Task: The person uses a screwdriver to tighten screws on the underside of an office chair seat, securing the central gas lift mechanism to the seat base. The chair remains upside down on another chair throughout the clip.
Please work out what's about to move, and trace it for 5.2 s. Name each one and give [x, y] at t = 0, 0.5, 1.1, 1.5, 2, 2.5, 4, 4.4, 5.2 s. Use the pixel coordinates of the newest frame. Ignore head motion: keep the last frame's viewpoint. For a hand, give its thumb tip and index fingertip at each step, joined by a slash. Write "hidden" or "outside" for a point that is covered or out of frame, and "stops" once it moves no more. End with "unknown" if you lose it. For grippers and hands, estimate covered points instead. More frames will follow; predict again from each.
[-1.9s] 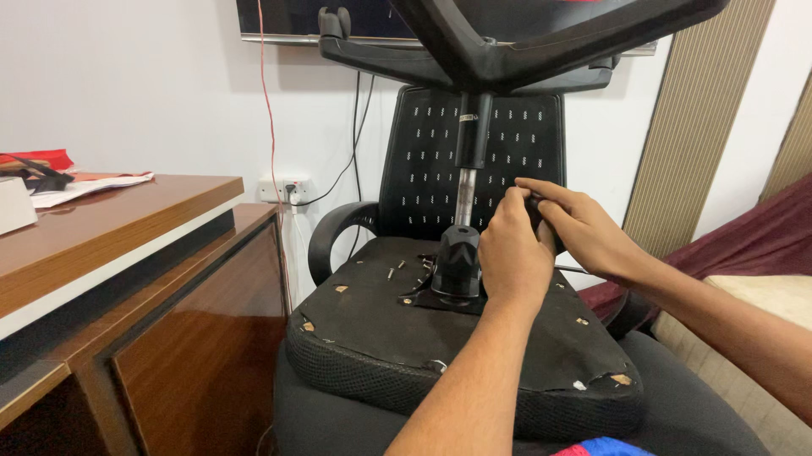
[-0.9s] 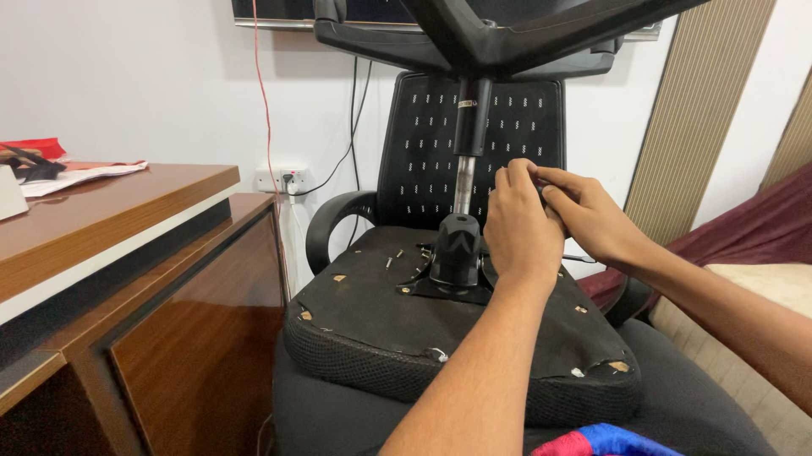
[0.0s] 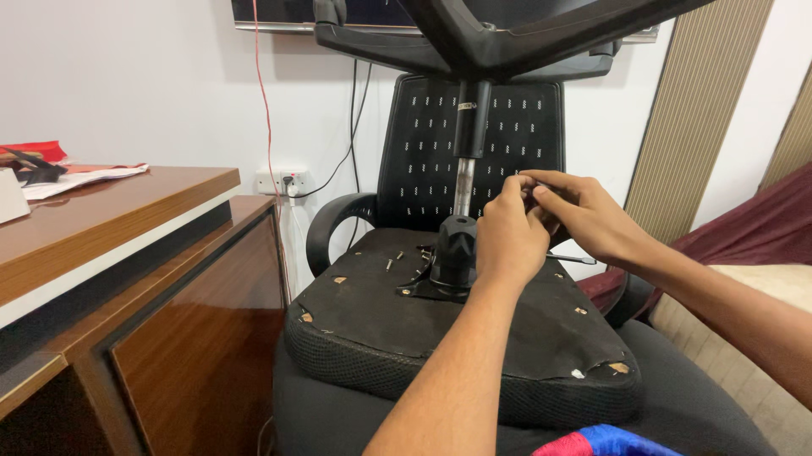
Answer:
screwdriver with dark red and black handle: [533, 205] [525, 204] [535, 224] [555, 234] [558, 283] [551, 296] [556, 242] stops
left hand: [540, 210]/[529, 185] [542, 200]/[516, 182] [534, 230]/[523, 209] [501, 303]/[489, 297] [510, 303]/[489, 296] [502, 301]/[490, 297] [505, 301]/[496, 301] [505, 304]/[490, 300] [497, 304]/[492, 308]
right hand: [540, 191]/[521, 178] [531, 191]/[512, 176] [541, 195]/[538, 184] [582, 185]/[586, 180] [583, 263]/[595, 266] [577, 291]/[581, 285] [578, 212]/[581, 198] [574, 213]/[577, 200] [571, 209]/[576, 196]

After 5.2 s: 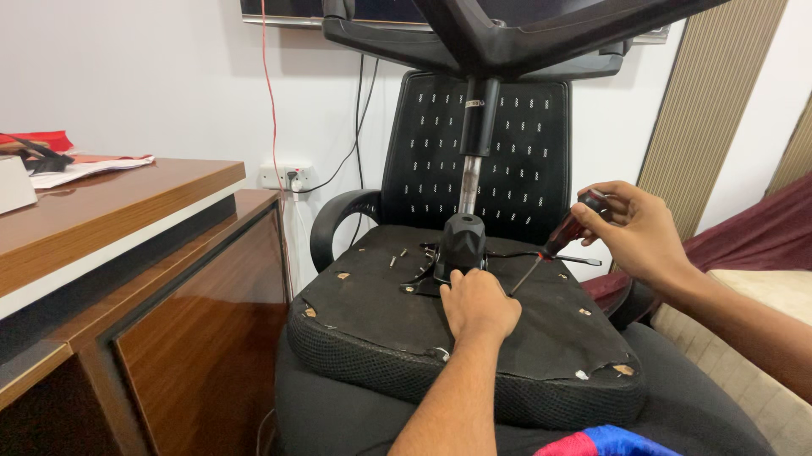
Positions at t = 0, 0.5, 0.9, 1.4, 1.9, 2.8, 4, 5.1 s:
screwdriver with dark red and black handle: [557, 242] [554, 241] [534, 232] [532, 230] [526, 231] [535, 208] [537, 203] [534, 216]
left hand: [502, 304]/[497, 308] [505, 308]/[502, 307] [512, 305]/[502, 304] [510, 306]/[500, 305] [518, 300]/[502, 298] [552, 215]/[529, 199] [553, 203]/[535, 196] [556, 225]/[529, 212]
right hand: [578, 209]/[583, 197] [571, 210]/[571, 187] [552, 185]/[536, 174] [547, 190]/[529, 167] [536, 196]/[520, 177] [539, 195]/[521, 177] [545, 193]/[533, 175] [545, 194]/[531, 176]

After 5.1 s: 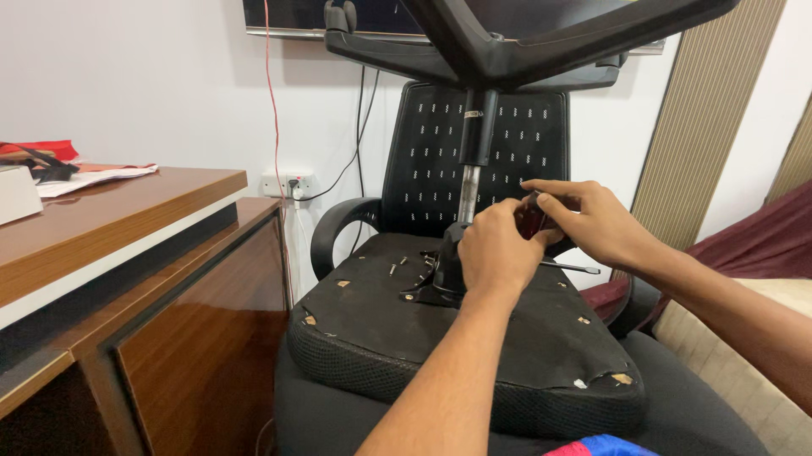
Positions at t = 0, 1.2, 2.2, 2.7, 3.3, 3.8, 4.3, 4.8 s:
screwdriver with dark red and black handle: [529, 223] [524, 244] [546, 218] [546, 219] [539, 247] [593, 275] [544, 303] [535, 301]
left hand: [551, 232]/[525, 219] [544, 222]/[540, 205] [556, 222]/[535, 223] [550, 225]/[538, 220] [494, 303]/[497, 285] [498, 315]/[501, 310] [499, 314]/[496, 301] [496, 321]/[481, 272]
right hand: [540, 201]/[526, 183] [540, 199]/[528, 188] [541, 196]/[536, 196] [542, 197]/[543, 195] [544, 222]/[557, 201] [537, 243]/[533, 232] [522, 305]/[512, 297] [514, 304]/[508, 292]

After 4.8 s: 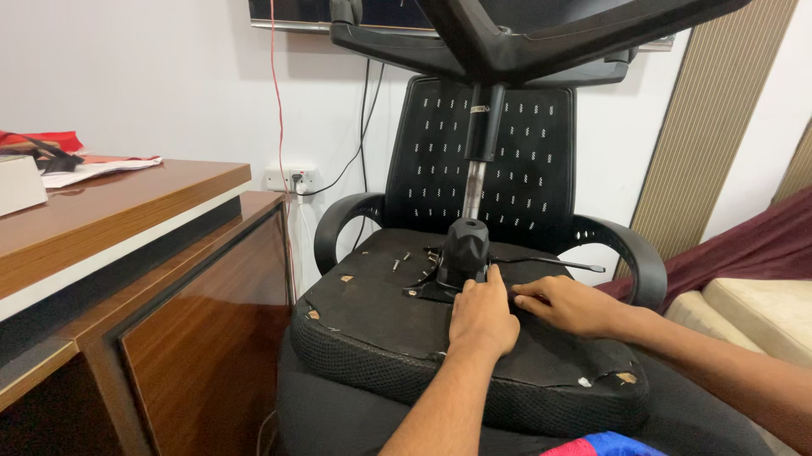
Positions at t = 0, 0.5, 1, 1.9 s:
screwdriver with dark red and black handle: [542, 299] [545, 301] [583, 324] [584, 325]
left hand: [502, 319]/[488, 269] [503, 315]/[495, 276] [509, 312]/[501, 299] [514, 307]/[502, 301]
right hand: [521, 302]/[515, 290] [521, 303]/[515, 289] [547, 280]/[547, 317] [549, 280]/[548, 313]

